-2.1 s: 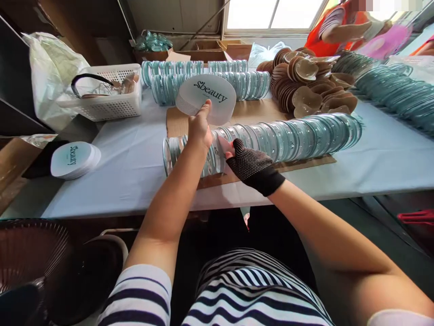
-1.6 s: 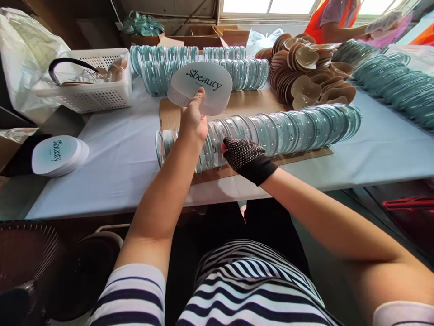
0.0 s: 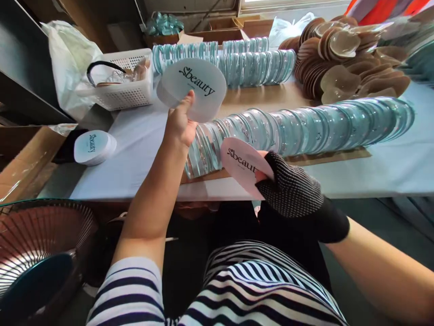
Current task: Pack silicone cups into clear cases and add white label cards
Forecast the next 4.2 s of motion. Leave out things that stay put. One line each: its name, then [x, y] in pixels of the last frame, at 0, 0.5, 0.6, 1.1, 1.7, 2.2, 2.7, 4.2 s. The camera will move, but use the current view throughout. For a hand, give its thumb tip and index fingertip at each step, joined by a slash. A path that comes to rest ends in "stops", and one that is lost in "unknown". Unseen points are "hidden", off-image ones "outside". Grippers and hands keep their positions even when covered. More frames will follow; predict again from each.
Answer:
stack of white label cards: [192, 89] [191, 91] [190, 92] [192, 92] [193, 72] [168, 90] [161, 91] [151, 101]
white label card: hidden hidden hidden hidden hidden [227, 162] [202, 154] hidden
left hand: [191, 90]/[185, 76] [181, 84]/[184, 80] [178, 83]/[184, 80] [170, 89]/[185, 84] [199, 89]/[189, 70] [166, 89]/[163, 80] [161, 94]/[158, 86] [147, 99]/[156, 93]

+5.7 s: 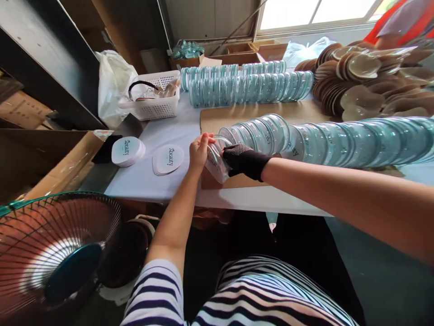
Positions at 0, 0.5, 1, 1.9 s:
left hand: [205, 130]/[215, 141] [203, 134]/[214, 145] [207, 138]/[205, 127] [211, 143]/[198, 130]
right hand: [217, 154]/[223, 158] [218, 147]/[224, 155] [260, 130]/[252, 125] [275, 126]/[277, 115]

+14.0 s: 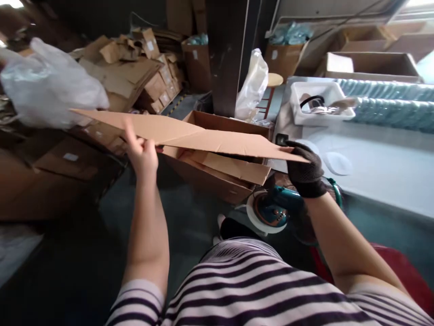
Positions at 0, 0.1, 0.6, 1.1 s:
flat brown cardboard sheet: [197, 137] [210, 128] [211, 105] [222, 128]
right hand: [286, 154]/[278, 150] [288, 141]/[281, 141] [268, 110]/[264, 113] [262, 141]/[265, 140]

